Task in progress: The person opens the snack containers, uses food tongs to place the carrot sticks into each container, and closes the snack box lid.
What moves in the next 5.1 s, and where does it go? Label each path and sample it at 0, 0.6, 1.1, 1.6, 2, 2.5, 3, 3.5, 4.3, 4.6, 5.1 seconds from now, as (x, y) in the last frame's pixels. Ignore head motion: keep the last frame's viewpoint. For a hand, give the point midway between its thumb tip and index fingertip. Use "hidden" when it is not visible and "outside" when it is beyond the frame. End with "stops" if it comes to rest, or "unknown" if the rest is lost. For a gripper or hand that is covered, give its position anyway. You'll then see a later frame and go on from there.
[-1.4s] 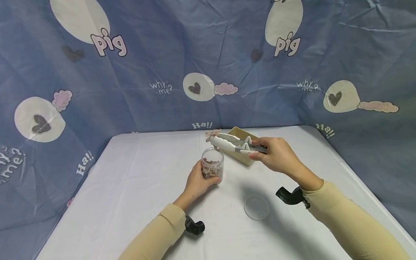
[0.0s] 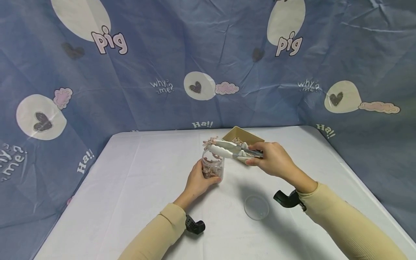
white-tipped metal food tongs: (241, 152) (240, 153) (239, 153) (242, 154) (243, 157) (243, 156) (244, 156) (245, 156) (245, 159) (247, 156) (247, 156)
bunch of pinkish snack sticks: (211, 143) (209, 144) (209, 144) (211, 146) (212, 148) (212, 150) (213, 152) (213, 158) hidden hidden hidden

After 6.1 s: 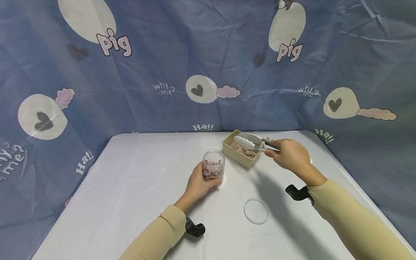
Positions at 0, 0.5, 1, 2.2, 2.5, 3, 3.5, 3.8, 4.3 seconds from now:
white-tipped metal food tongs: (263, 144) (255, 148) stops
right hand: (262, 147) (257, 155) (250, 153) (255, 149) (255, 149) (256, 152) stops

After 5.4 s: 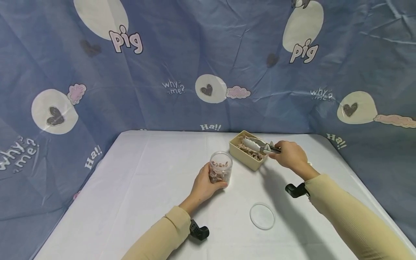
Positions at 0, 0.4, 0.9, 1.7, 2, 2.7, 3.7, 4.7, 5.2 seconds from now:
white-tipped metal food tongs: (268, 148) (272, 146) (272, 146) (256, 154) (253, 160) (253, 160) (269, 145) (262, 146) (269, 144)
bunch of pinkish snack sticks: (244, 139) (245, 136) (243, 133) (221, 143) (218, 151) (218, 159) (220, 162) hidden hidden
right hand: (267, 152) (270, 151) (271, 151) (258, 158) (256, 162) (255, 164) (268, 153) (261, 151) (271, 148)

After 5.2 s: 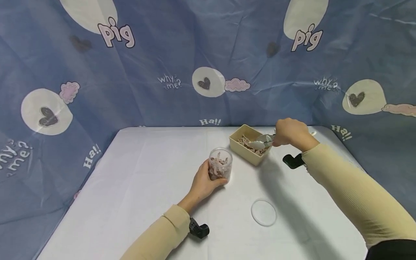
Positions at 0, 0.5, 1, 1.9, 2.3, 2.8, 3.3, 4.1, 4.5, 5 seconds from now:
bunch of pinkish snack sticks: hidden hidden hidden hidden hidden (244, 140) (241, 138) (244, 133) (244, 129) (245, 128)
right hand: (272, 143) (267, 143) (266, 146) (264, 148) (262, 149) (262, 149) (265, 146) (272, 144) (273, 143) (275, 143)

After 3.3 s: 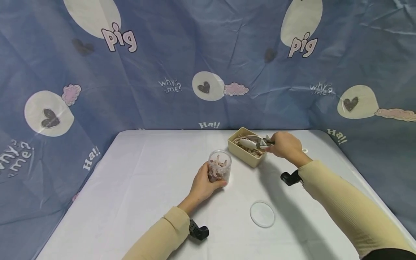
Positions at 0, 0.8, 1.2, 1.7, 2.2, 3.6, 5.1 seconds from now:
white-tipped metal food tongs: (265, 142) (272, 141) (274, 142) (276, 141) (273, 141) (255, 151) (255, 159)
bunch of pinkish snack sticks: (240, 141) (243, 135) (243, 131) (244, 130) (239, 129) (216, 140) (215, 157)
right hand: (264, 148) (270, 146) (271, 146) (273, 145) (271, 144) (256, 154) (256, 162)

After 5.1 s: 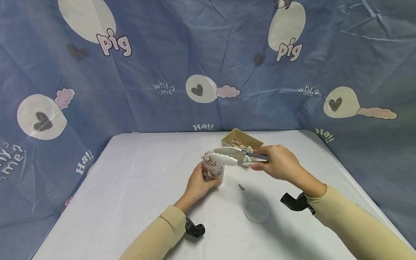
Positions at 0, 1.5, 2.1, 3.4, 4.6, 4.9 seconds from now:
white-tipped metal food tongs: (247, 157) (254, 150) (294, 160) (304, 181) stops
right hand: (248, 160) (250, 152) (292, 158) (300, 176) (249, 201) (246, 214)

